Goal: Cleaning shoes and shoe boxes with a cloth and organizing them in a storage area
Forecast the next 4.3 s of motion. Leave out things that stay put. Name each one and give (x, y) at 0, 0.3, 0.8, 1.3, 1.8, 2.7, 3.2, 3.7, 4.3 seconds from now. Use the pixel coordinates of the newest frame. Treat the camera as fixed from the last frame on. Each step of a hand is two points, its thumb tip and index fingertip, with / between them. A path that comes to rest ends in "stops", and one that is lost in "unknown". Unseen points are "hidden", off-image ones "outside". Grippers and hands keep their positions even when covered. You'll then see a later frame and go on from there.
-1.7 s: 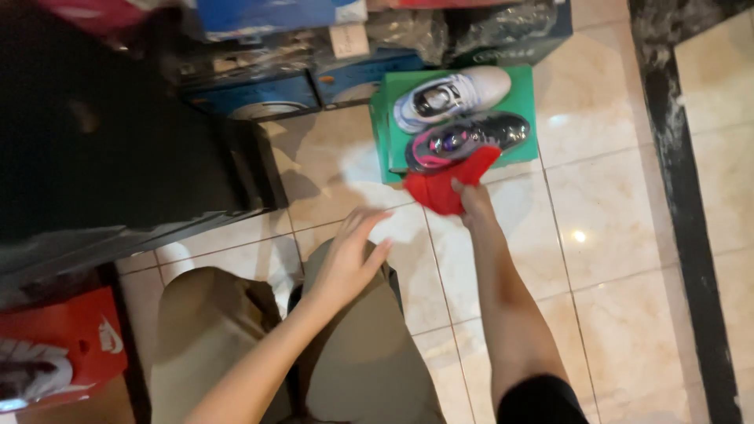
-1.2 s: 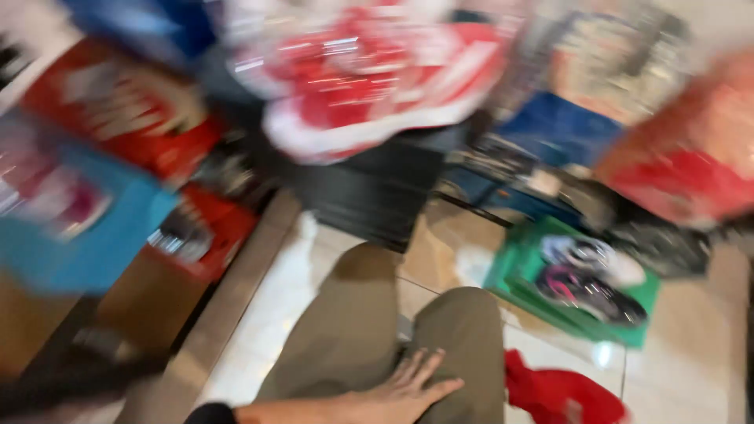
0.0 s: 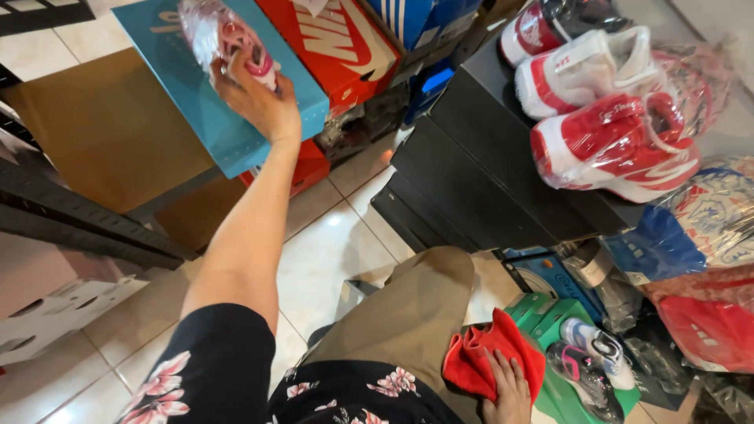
red cloth: (492, 357) (492, 357) (492, 355) (491, 351) (491, 351) (494, 349) (498, 355) outside (475, 316)
light blue shoe box: (222, 85) (217, 88) (221, 92) (160, 103) (122, 111) (201, 156) stops
pink and white shoe: (230, 45) (232, 57) (230, 65) (165, 81) (125, 89) (160, 103) stops
red sneaker with white swoosh: (613, 147) (613, 147) (613, 147) (613, 147) (613, 147) (613, 147) (651, 156) (564, 236) (422, 339)
left hand: (278, 81)/(245, 53) (292, 143)/(243, 139) (226, 123)/(249, 119) (163, 146)/(186, 141) (126, 157)/(152, 146) (397, 240)/(384, 207) (628, 176)/(625, 100) (493, 220)/(489, 210) (398, 389)/(405, 301)
right hand: (491, 398)/(488, 354) (488, 399)/(486, 353) (486, 393)/(486, 351) (486, 391)/(486, 349) (486, 390)/(487, 349) (488, 389)/(488, 343) (491, 391)/(493, 347) outside (461, 349)/(488, 325)

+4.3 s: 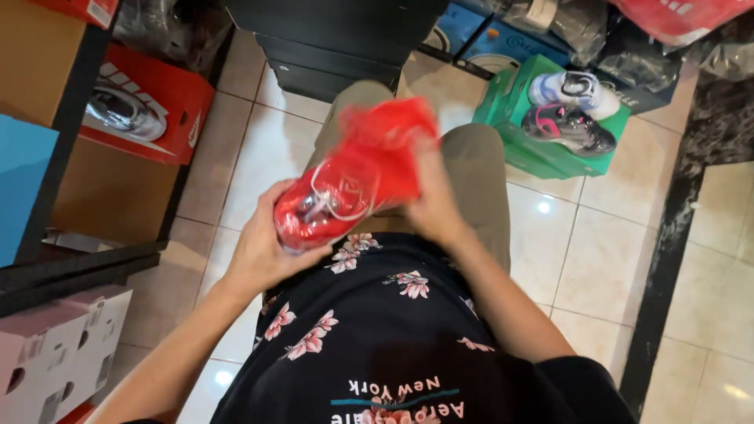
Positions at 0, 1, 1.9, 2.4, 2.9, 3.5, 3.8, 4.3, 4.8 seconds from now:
red cloth: (386, 144) (341, 196) (470, 156) (457, 159) (444, 167) (514, 162) (555, 164) (397, 145) (474, 130)
red sneaker with white swoosh: (330, 200) (329, 203) outside outside stops
white sneaker with red trim: outside outside outside outside outside (269, 36) (320, 211) (323, 222) (318, 184)
left hand: (334, 257)/(290, 177) (322, 260)/(287, 180) outside outside outside (196, 141)/(157, 71) (275, 275)/(239, 211) (315, 279)/(279, 207) (278, 219)/(263, 207)
right hand: (392, 183)/(403, 144) (348, 229)/(349, 175) (479, 175)/(479, 166) (463, 188)/(461, 184) (449, 195)/(454, 180) (559, 180)/(547, 165) (585, 177)/(574, 163) (380, 199)/(390, 168) (474, 144)/(472, 132)

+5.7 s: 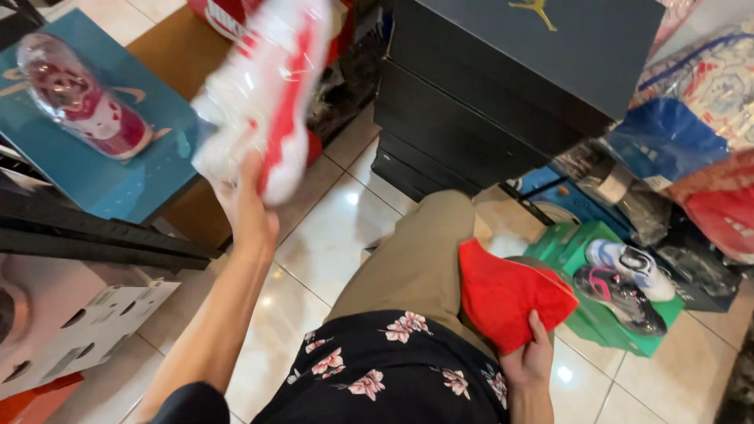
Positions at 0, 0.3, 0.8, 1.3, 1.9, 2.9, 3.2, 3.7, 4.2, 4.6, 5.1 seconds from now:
red cloth: (512, 297) (505, 295) (495, 296) (489, 304) (555, 294) (430, 294) (479, 281) (538, 283) (532, 314) stops
white sneaker with red trim: (265, 100) (196, 48) (205, 49) (212, 68) stops
black, red and white sneaker: hidden hidden outside outside (444, 115) (438, 305) (436, 312) (416, 291) (188, 121) (72, 103) (147, 121)
left hand: (253, 158)/(228, 143) (230, 82)/(157, 81) (241, 86)/(197, 74) outside (395, 114)/(391, 126) (391, 341)/(390, 275) (402, 341)/(408, 281) (384, 321)/(372, 255) (201, 177)/(150, 160) (128, 125)/(46, 138) (302, 144)/(256, 121)
right hand: (533, 316)/(529, 297) (524, 314)/(518, 298) (516, 314)/(506, 299) (501, 322)/(493, 308) (565, 299)/(565, 291) (436, 317)/(450, 284) (453, 302)/(479, 280) (526, 312)/(535, 303) (557, 331)/(544, 319) (550, 328)/(537, 316) (557, 336)/(539, 321)

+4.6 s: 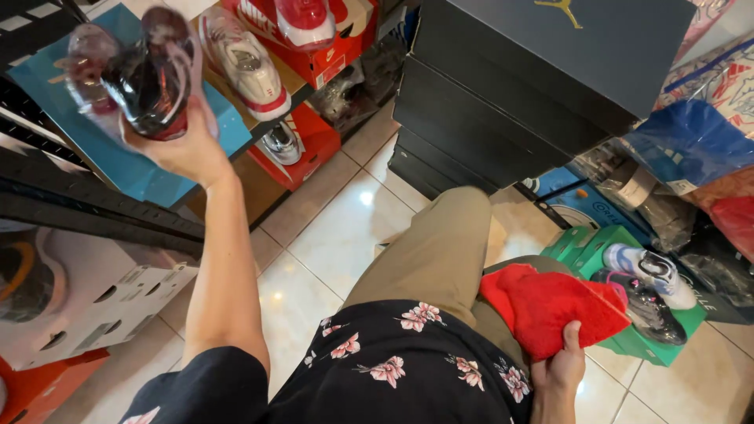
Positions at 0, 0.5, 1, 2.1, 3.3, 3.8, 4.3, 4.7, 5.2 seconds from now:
red cloth: (551, 307) (550, 312) (613, 286) (748, 136) (552, 255) (506, 214) (571, 257) (606, 301) (647, 272)
black, red and white sneaker: (159, 77) (245, 91) (245, 91) (245, 91) hidden hidden hidden hidden hidden
black Jordan shoe box: (554, 41) (554, 41) (582, 27) (592, 79) (530, 250) (539, 267) (555, 268) (539, 275) (527, 298)
left hand: (193, 104)/(124, 110) (355, 130)/(318, 104) outside (548, 55)/(491, 72) (474, 279)/(437, 246) (479, 278)/(449, 239) (488, 274)/(450, 229) (493, 269)/(474, 192) (504, 242)/(506, 198)
right hand: (578, 325)/(565, 314) (587, 332)/(567, 318) (658, 295)/(642, 285) (728, 146)/(744, 143) (541, 294)/(547, 249) (485, 255)/(491, 216) (534, 289)/(555, 255) (579, 324)/(604, 291) (716, 295)/(733, 281)

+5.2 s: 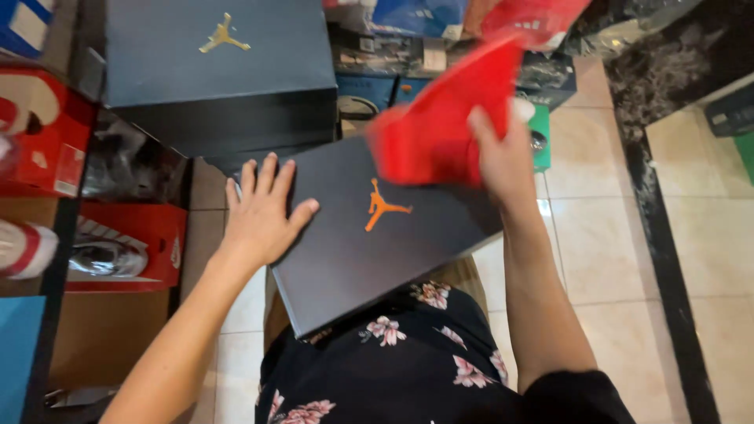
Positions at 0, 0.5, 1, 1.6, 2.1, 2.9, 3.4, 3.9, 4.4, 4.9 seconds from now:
red cloth: (448, 120) (279, 51) (279, 51) (279, 51) (279, 51) (279, 51) (279, 51) (387, 167) (377, 214) (339, 231)
black Jordan shoe box: (377, 224) (359, 232) (387, 212) (604, 179) (562, 229) (511, 216) stops
left hand: (315, 203)/(289, 162) (256, 184)/(257, 192) (242, 204)/(252, 209) (496, 131)/(488, 103) (486, 241)/(491, 215) (497, 234)/(498, 228) (376, 134)/(357, 78) (353, 143)/(355, 149) (274, 191)/(282, 189) (301, 246)/(299, 224)
right hand: (467, 120)/(471, 96) (348, 139)/(367, 72) (456, 261)/(420, 255) (594, 260)/(594, 263) (548, 271)/(547, 276) (482, 261)/(479, 262) (490, 238)/(490, 234) (379, 192)/(380, 155) (448, 193)/(445, 193) (372, 251)/(358, 202)

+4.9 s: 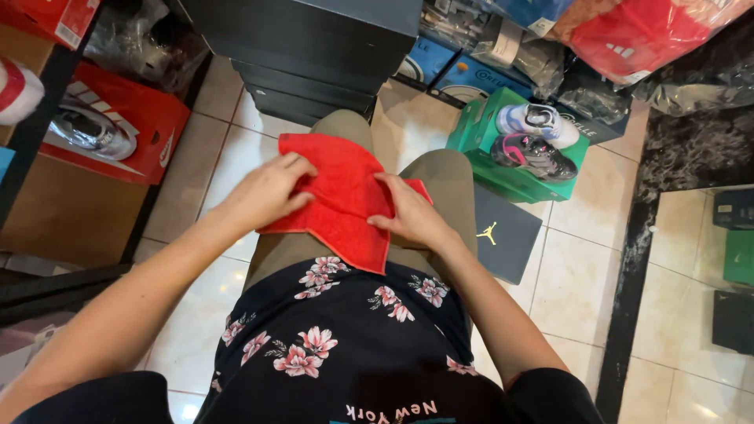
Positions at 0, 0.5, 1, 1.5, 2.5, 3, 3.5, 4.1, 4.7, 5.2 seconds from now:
red cloth: (342, 198) (328, 195) (347, 209) (317, 222) (353, 184) (431, 44) outside outside (498, 94) (329, 106)
black Jordan shoe box: (318, 18) (318, 18) (318, 18) (318, 18) (318, 18) (318, 18) outside outside (370, 132) (375, 169)
left hand: (307, 199)/(311, 177) (251, 179)/(255, 170) (335, 215)/(339, 183) (249, 157)/(325, 162) (338, 133)/(343, 113) outside outside (229, 8)/(225, 35) (262, 160)/(251, 145) (304, 204)/(269, 186)
right hand: (372, 225)/(373, 176) (388, 223)/(386, 209) (398, 211)/(400, 207) (306, 255)/(289, 229) (383, 162)/(365, 143) (437, 21)/outside outside outside (480, 130)/(487, 99) (333, 146)/(330, 121)

